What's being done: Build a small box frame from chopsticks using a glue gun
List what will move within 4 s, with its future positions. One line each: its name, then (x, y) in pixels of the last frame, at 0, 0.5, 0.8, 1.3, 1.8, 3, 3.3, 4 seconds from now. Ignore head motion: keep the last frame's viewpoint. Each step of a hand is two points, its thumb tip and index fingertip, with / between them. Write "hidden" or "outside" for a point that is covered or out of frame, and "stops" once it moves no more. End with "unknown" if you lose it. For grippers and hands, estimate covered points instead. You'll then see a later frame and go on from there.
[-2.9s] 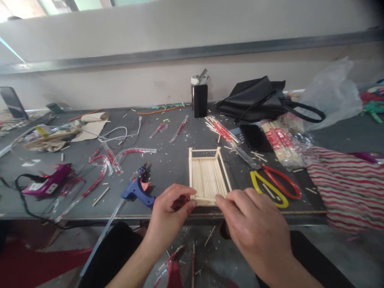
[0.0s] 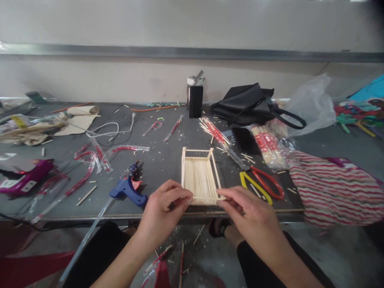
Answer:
right hand: (224, 197)/(217, 195) (223, 198)/(216, 195) (221, 199)/(215, 195) (220, 199)/(215, 202) stops

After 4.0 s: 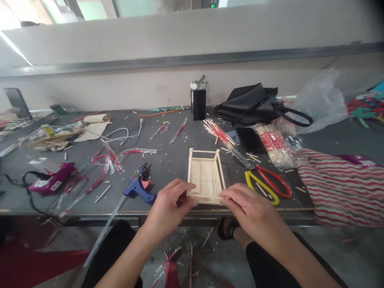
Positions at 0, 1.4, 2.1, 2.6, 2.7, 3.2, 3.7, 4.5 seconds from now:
left hand: (195, 200)/(197, 190) (192, 196)/(197, 195) (192, 195)/(196, 195) (191, 199)/(195, 188) (189, 200)/(194, 183) (190, 198)/(192, 186) (194, 198)/(196, 192) (186, 164)/(187, 172)
right hand: (225, 197)/(219, 201) (223, 195)/(219, 198) (223, 194)/(219, 199) (223, 194)/(218, 198) (223, 195)/(218, 197) (224, 197)/(219, 192) (227, 198)/(219, 193) (223, 171)/(218, 176)

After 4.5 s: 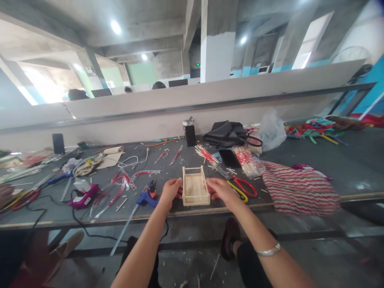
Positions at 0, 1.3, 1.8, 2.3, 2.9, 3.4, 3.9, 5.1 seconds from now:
wooden chopstick box frame: (196, 186) (187, 184) (184, 155) (184, 170) (168, 167) (173, 169) (168, 166) (172, 168)
left hand: (183, 177)/(184, 183) (149, 165)/(172, 173) (165, 157)/(176, 166) (180, 177)/(181, 167) (164, 168)/(163, 160) (169, 172)/(166, 161) (164, 168)/(163, 161) (165, 170)/(166, 164)
right hand: (206, 179)/(205, 184) (207, 195)/(204, 193) (203, 155)/(200, 154) (197, 162)/(195, 161) (174, 185)/(173, 182) (180, 183)/(180, 187) (193, 188)/(194, 203) (189, 181)/(186, 177)

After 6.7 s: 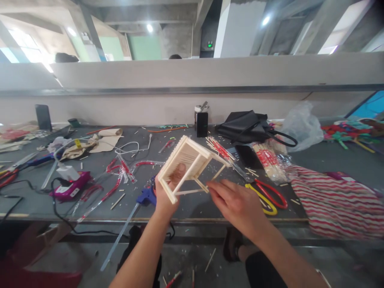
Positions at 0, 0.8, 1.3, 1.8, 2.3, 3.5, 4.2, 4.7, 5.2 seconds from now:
wooden chopstick box frame: (191, 166) (183, 165) (185, 166) (185, 165) (190, 176) (202, 202) (212, 216) (202, 197) (190, 184)
left hand: (183, 170)/(173, 160) (176, 159)/(173, 157) (178, 162)/(176, 161) (178, 163)/(176, 160) (183, 166)/(183, 162) (206, 187)/(212, 182) (213, 194)/(213, 189) (203, 185)/(207, 180) (190, 175)/(197, 172)
right hand: (213, 189)/(207, 186) (206, 190)/(202, 185) (204, 189)/(203, 192) (204, 190)/(203, 193) (233, 172)/(230, 171) (246, 167)/(239, 180) (225, 177)/(222, 180) (293, 161)/(286, 186) (304, 153)/(298, 168)

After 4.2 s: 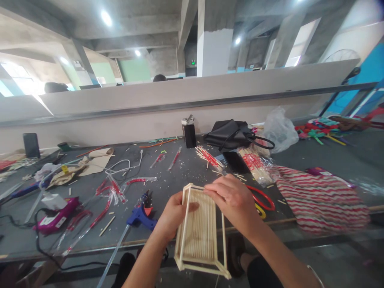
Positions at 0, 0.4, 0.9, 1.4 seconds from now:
wooden chopstick box frame: (200, 230) (190, 211) (179, 198) (178, 207)
left hand: (200, 206)/(200, 201) (189, 198)/(194, 192) (177, 189)/(185, 185) (185, 191)/(192, 187)
right hand: (207, 188)/(205, 191) (258, 168)/(258, 191) (270, 158)/(270, 172) (210, 180)/(207, 176)

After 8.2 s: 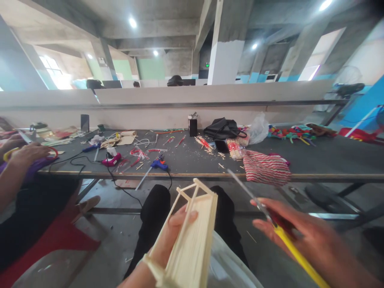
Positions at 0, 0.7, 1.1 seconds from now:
wooden chopstick box frame: hidden (201, 199) (188, 164)
scissors with red and yellow handles: (276, 228) (222, 194) (211, 168)
right hand: (259, 222)/(251, 206) (209, 190)/(208, 185) (205, 162)/(205, 161)

